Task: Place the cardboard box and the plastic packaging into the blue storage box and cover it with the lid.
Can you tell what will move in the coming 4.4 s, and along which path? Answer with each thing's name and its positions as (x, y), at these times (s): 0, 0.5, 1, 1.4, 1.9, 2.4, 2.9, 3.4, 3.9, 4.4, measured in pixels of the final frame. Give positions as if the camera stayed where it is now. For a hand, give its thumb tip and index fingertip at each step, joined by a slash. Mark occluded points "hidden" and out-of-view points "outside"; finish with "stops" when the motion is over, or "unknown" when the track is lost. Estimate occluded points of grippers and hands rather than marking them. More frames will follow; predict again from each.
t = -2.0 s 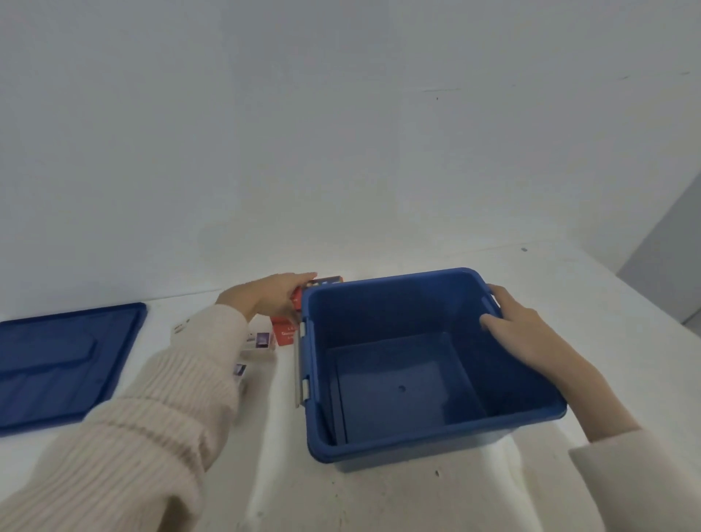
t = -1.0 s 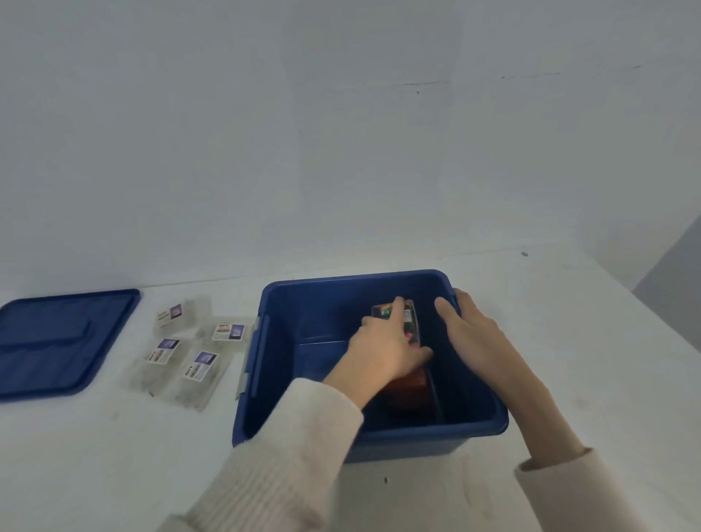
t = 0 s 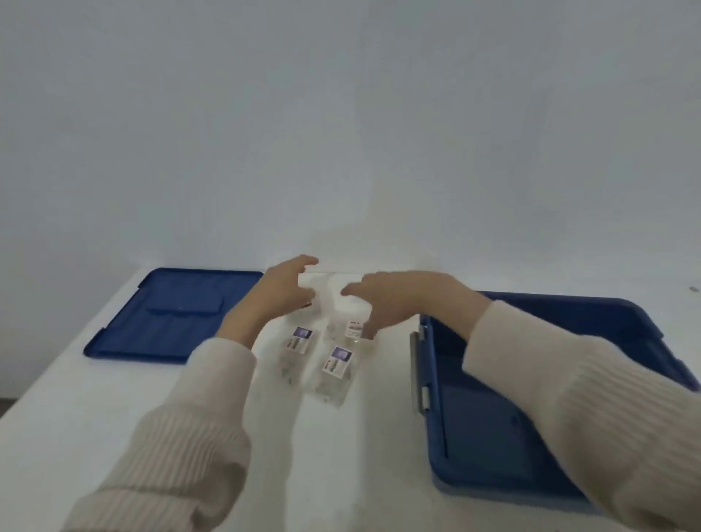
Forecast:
clear plastic package: (311, 303) (306, 303) (458, 293) (482, 372) (479, 379) (464, 372) stops
clear plastic package: (350, 331) (341, 319) (506, 249) (523, 313) (544, 338) (473, 427) stops
clear plastic package: (295, 351) (295, 351) (295, 351) (295, 351) (295, 351) (295, 351) (295, 351) (291, 354) (385, 279) (481, 406)
clear plastic package: (334, 373) (334, 373) (334, 373) (334, 373) (334, 373) (334, 373) (334, 373) (324, 375) (486, 305) (512, 385)
left hand: (314, 289)/(320, 258) (300, 320)/(303, 292) (458, 317)/(468, 264) (466, 363)/(468, 342) (456, 387)/(474, 342) (431, 274)/(444, 270) (316, 322)/(338, 297) (270, 386)/(310, 322) (386, 339)/(413, 248) (463, 433)/(485, 361)
right hand: (361, 329)/(341, 288) (356, 337)/(350, 308) (513, 288)/(490, 251) (526, 342)/(510, 288) (557, 374)/(524, 318) (495, 433)/(446, 379) (425, 326)/(440, 330) (328, 399)/(310, 332) (505, 341)/(445, 265) (519, 389)/(496, 340)

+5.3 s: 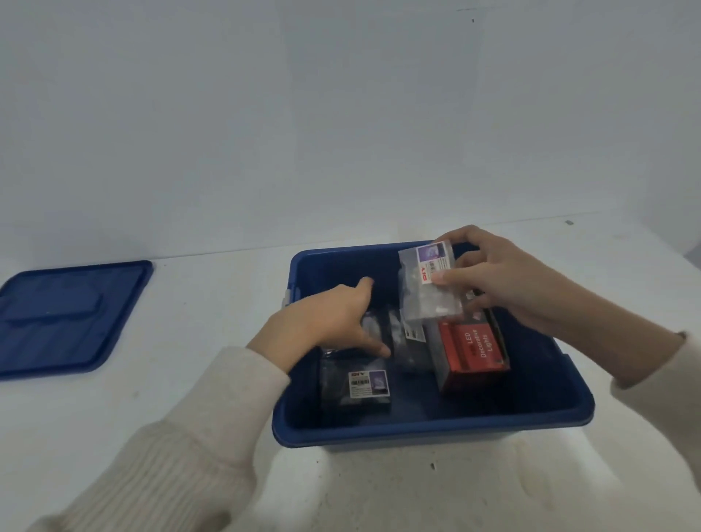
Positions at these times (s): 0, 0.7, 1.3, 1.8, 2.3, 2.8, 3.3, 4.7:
clear plastic package: (361, 335) (361, 335) (361, 335) (361, 335) (361, 335) (361, 335) (361, 335) (367, 351)
clear plastic package: (429, 282) (426, 269) (423, 271) (423, 265) (421, 266) (422, 264) (419, 261) (445, 324)
left hand: (392, 351)/(376, 286) (384, 261)/(391, 252) (398, 271)/(405, 259) (380, 258)/(383, 240) (392, 261)/(392, 242) (392, 255)/(391, 241) (399, 260)/(405, 246) (404, 358)/(398, 306)
right hand: (429, 277)/(429, 249) (433, 272)/(427, 242) (424, 275)/(431, 247) (437, 269)/(431, 238) (433, 268)/(434, 236) (436, 269)/(434, 238) (433, 266)/(434, 244) (436, 301)/(416, 292)

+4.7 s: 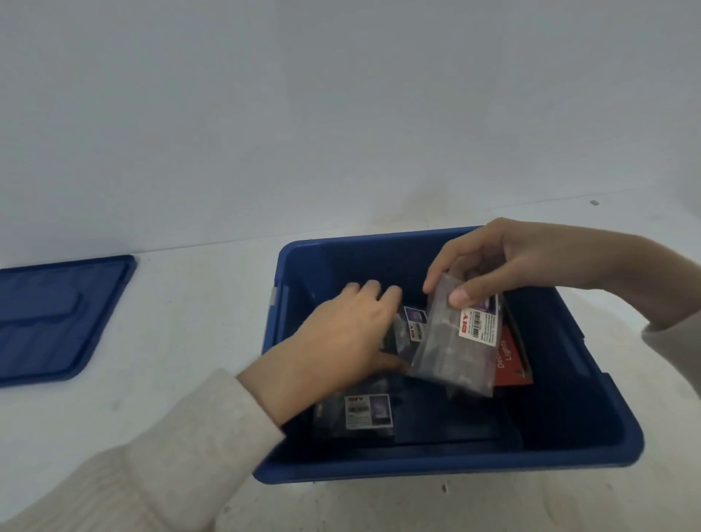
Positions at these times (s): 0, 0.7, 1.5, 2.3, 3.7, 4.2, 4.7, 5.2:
clear plastic package: (367, 356) (360, 341) (346, 354) (307, 359) (307, 359) hidden hidden hidden
clear plastic package: (460, 338) (422, 374) (426, 407) (378, 390) (378, 390) hidden hidden hidden
blue lid with handle: (46, 316) (46, 316) (46, 316) (46, 316) outside (308, 292) (307, 304) (304, 305)
left hand: (410, 365)/(402, 304) (366, 333)/(378, 302) (372, 363)/(377, 320) (120, 296)/(120, 282) unknown
right hand: (447, 305)/(424, 294) (396, 356)/(376, 344) (397, 368)/(385, 361) (223, 317)/(250, 263) (262, 94)/(290, 95) (411, 236)/(404, 219) (407, 263)/(407, 246) (406, 263)/(408, 247)

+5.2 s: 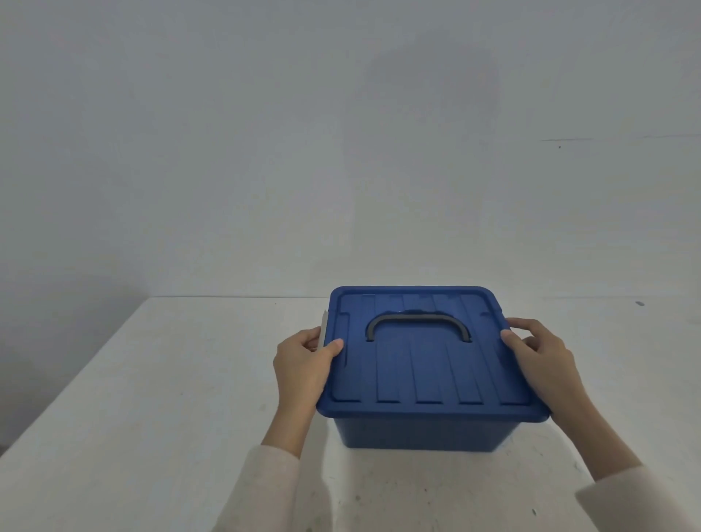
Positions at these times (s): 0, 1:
left hand: (340, 338)/(327, 328) (337, 322)/(339, 349)
right hand: (507, 327)/(503, 317) (507, 329)/(498, 351)

